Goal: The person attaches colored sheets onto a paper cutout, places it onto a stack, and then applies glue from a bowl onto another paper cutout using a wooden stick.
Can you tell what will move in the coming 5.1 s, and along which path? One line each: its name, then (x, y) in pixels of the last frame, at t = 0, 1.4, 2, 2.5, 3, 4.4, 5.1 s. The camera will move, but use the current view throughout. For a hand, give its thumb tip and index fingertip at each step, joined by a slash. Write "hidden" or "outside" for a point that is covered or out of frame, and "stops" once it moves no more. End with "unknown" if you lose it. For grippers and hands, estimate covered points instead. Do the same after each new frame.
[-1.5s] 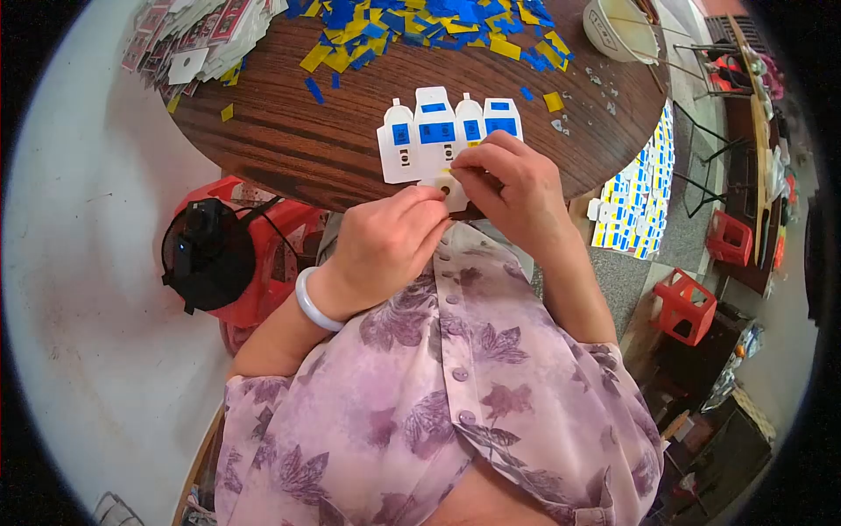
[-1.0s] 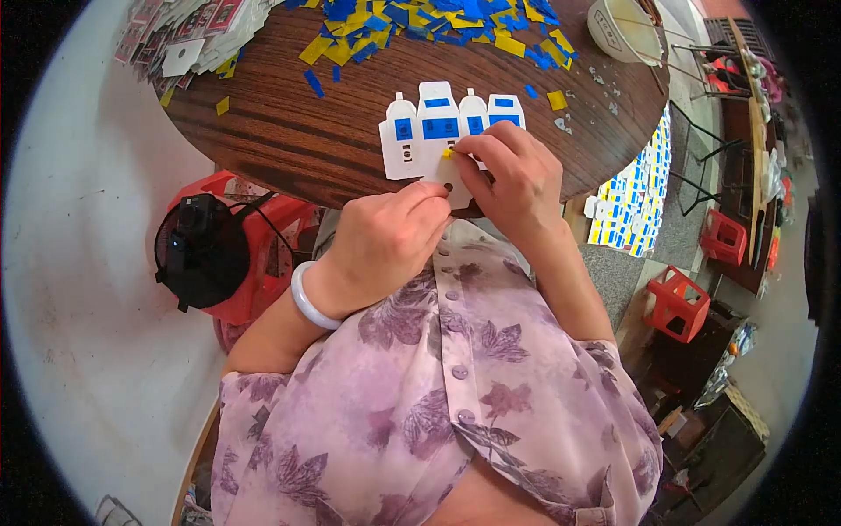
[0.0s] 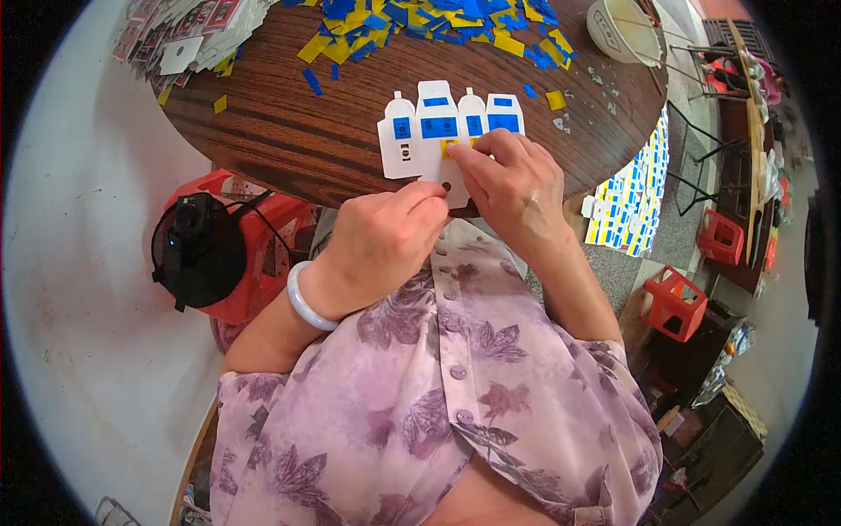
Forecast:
white paper cutout with blue and yellow sheets: (444, 138) (447, 138) (441, 134) (441, 134) (441, 134) (427, 119) (420, 118)
small yellow sheet: hidden hidden (438, 182) (434, 195) (426, 186) (386, 163) (392, 157)
left hand: (438, 221)/(435, 212) (443, 212)/(441, 204) (430, 178)/(430, 170) (418, 198)/(426, 188) (406, 180)/(427, 188) (387, 196)/(385, 173) (387, 193)/(386, 172)
right hand: (473, 171)/(463, 155) (480, 162)/(479, 154) (460, 191)/(455, 178) (452, 193)/(446, 191) (450, 202)/(441, 188) (409, 161)/(414, 157) (406, 154)/(416, 148)

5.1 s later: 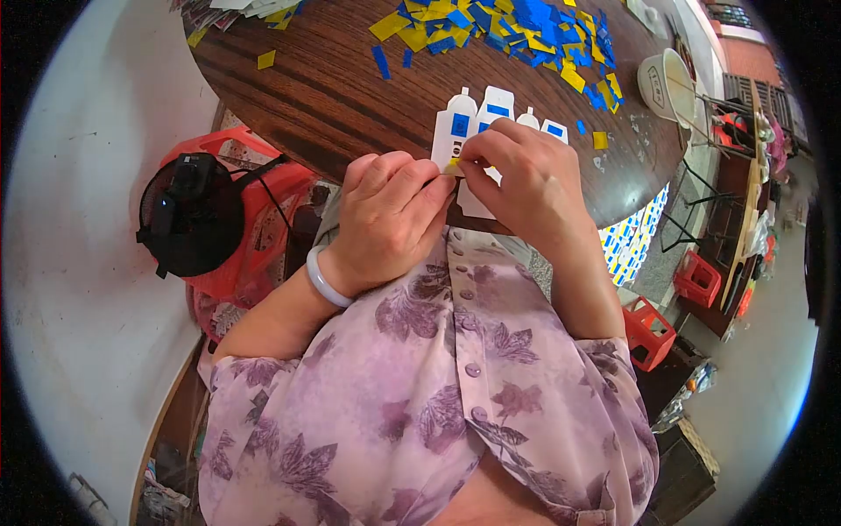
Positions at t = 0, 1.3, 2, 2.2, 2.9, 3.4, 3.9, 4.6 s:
white paper cutout with blue and yellow sheets: (484, 129) (489, 136) (489, 135) (485, 135) (496, 140) (515, 180) (553, 264) (610, 317)
small yellow sheet: hidden hidden hidden hidden hidden (505, 189) (553, 268) (601, 323)
small yellow sheet: (456, 164) (458, 151) (460, 153) (460, 152) (462, 151) (462, 184) (513, 269) (591, 322)
left hand: (440, 198)/(449, 179) (441, 201)/(451, 179) (447, 200)/(451, 180) (447, 199)/(451, 179) (447, 198)/(455, 180) (455, 198)/(457, 193) (485, 218)/(493, 217) (611, 303)/(603, 304)
right hand: (472, 165)/(483, 161) (484, 171)/(472, 157) (482, 166)/(474, 154) (484, 160)/(476, 149) (494, 171)/(486, 161) (490, 247)/(489, 239) (542, 327)/(554, 328) (619, 330)/(615, 316)

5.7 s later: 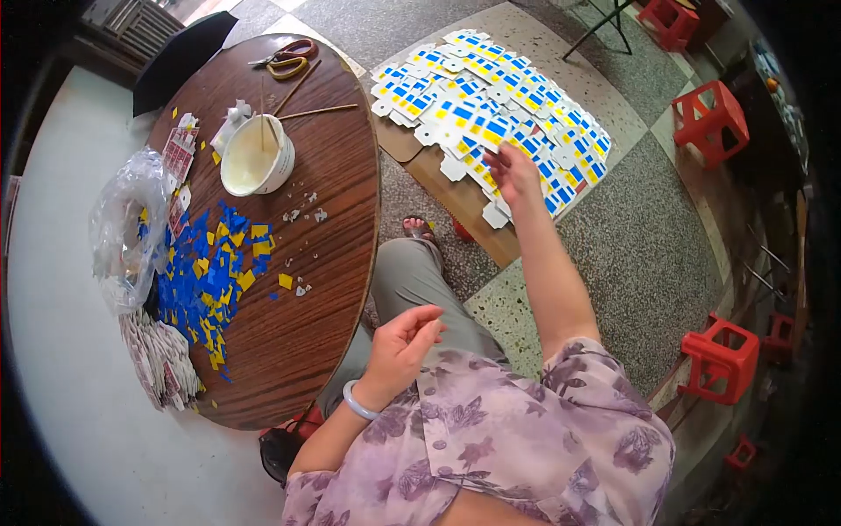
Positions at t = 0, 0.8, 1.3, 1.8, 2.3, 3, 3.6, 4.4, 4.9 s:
white paper cutout with blue and yellow sheets: (470, 128) (405, 91) (411, 108) (411, 108) (411, 108) (411, 108) hidden hidden hidden
plain white paper cutout with holes: hidden hidden hidden hidden (140, 350) (155, 362) (170, 375) (252, 360) (278, 359)
left hand: (434, 325)/(439, 313) (393, 341)/(405, 317) (382, 359)/(392, 334) (198, 365)/(189, 354) (142, 363)/(131, 354) (140, 360)/(136, 354) (122, 387)/(121, 376) (198, 381)/(200, 374) (274, 418)/(272, 415)
right hand: (505, 144)/(500, 144) (427, 80)/(423, 83) (469, 105)/(467, 108) (476, 151)/(472, 148) (443, 191)/(442, 188) (430, 246)/(428, 239) (395, 274)/(388, 262) (280, 383)/(268, 355) (259, 345)/(255, 331)

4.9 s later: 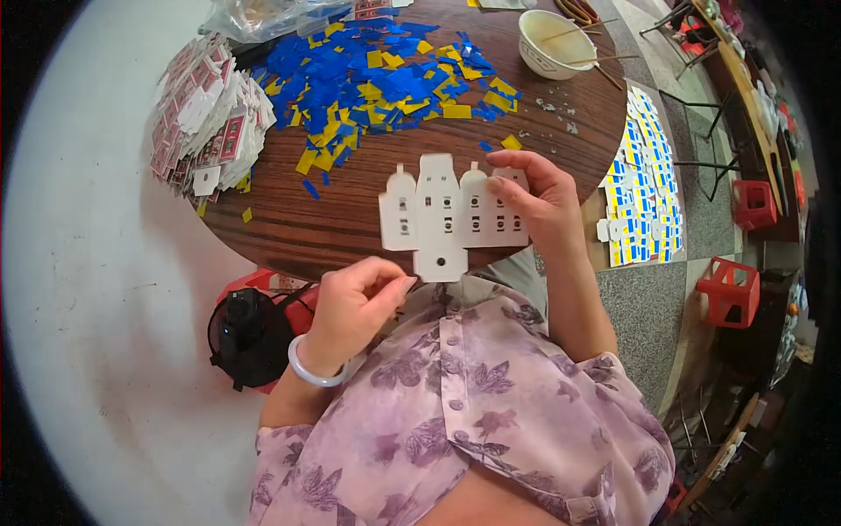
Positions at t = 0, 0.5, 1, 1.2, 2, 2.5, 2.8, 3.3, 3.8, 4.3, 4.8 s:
plain white paper cutout with holes: (452, 213) (429, 201) (440, 198) stops
yellow square sheet: (511, 143) (511, 143) (509, 142) (511, 144) (532, 134) (521, 130) (515, 137) (527, 93) stops
left hand: (398, 279)/(396, 274) (438, 256)/(438, 222) (447, 247)/(446, 211) (447, 246)/(446, 210) (507, 144)/(512, 137) (492, 131)/(489, 133) (476, 115)/(488, 110) (493, 105)/(501, 95) (502, 84)/(501, 78) (520, 34)/(518, 42) (525, 35)/(525, 42)
right hand: (492, 183)/(489, 165) (491, 167)/(497, 151) (518, 151)/(524, 145) (527, 147)/(533, 141) (552, 134)/(552, 123) (542, 126)/(533, 113) (534, 124)/(528, 112) (537, 116)/(536, 104) (577, 108)/(571, 103) (609, 27)/(603, 24) (598, 24)/(591, 25)

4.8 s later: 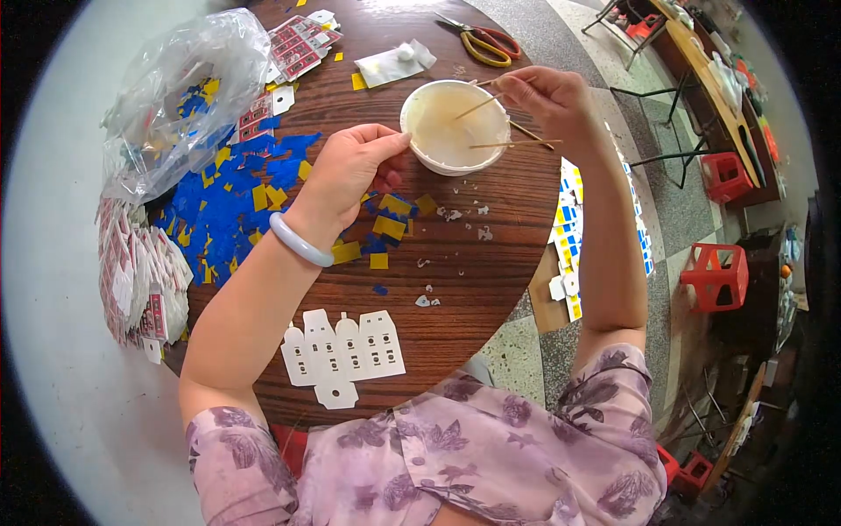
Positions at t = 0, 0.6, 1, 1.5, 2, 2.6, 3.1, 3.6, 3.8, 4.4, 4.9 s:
plain white paper cutout with holes: (343, 352) (343, 352) (343, 352) (335, 345) (335, 345) (334, 346) (332, 348) (334, 349) (335, 350) (353, 396) (357, 402)
wooden glue stick: (490, 99) (514, 110) (489, 200) (448, 317) (437, 322) (440, 321) (437, 320) (449, 318) (460, 321) (484, 359) (489, 378)
left hand: (404, 136)/(405, 147) (352, 206)/(364, 206) (369, 380)/(365, 361) (395, 399)/(386, 367) stops
right hand: (504, 84)/(497, 83) (576, 97)/(557, 97) (613, 218)/(599, 193) (479, 333)/(471, 318) (461, 333)/(455, 321) (461, 337)/(456, 324) (460, 334)/(456, 322) (476, 334)/(472, 322) (494, 334)/(487, 320) (523, 381)/(518, 365) (524, 404)/(522, 391)

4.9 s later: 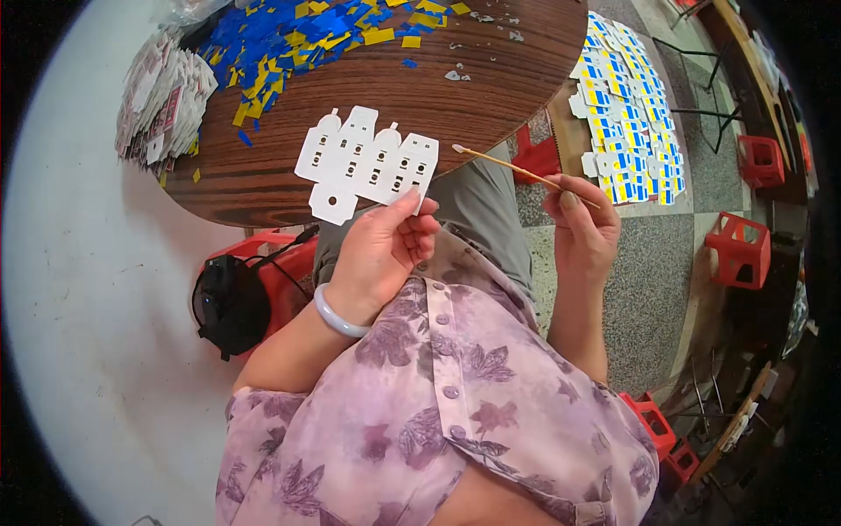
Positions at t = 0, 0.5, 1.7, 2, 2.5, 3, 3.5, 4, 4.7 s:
wooden glue stick: (526, 172) (507, 181) (497, 186) (485, 184) (483, 183) (491, 179) (491, 174) (497, 174) (495, 158)
left hand: (405, 192)/(427, 208) (414, 210)/(431, 221) (411, 216)/(427, 226) (413, 217)/(430, 227) (410, 218)/(428, 227) (410, 215)/(426, 226) stops
right hand: (570, 198)/(566, 178) (558, 210)/(557, 192) (553, 222)/(554, 213) (537, 221)/(536, 208) (534, 217)/(534, 206) (546, 212)/(545, 199) (546, 207)/(545, 192) (555, 210)/(553, 195) (543, 211)/(546, 196)

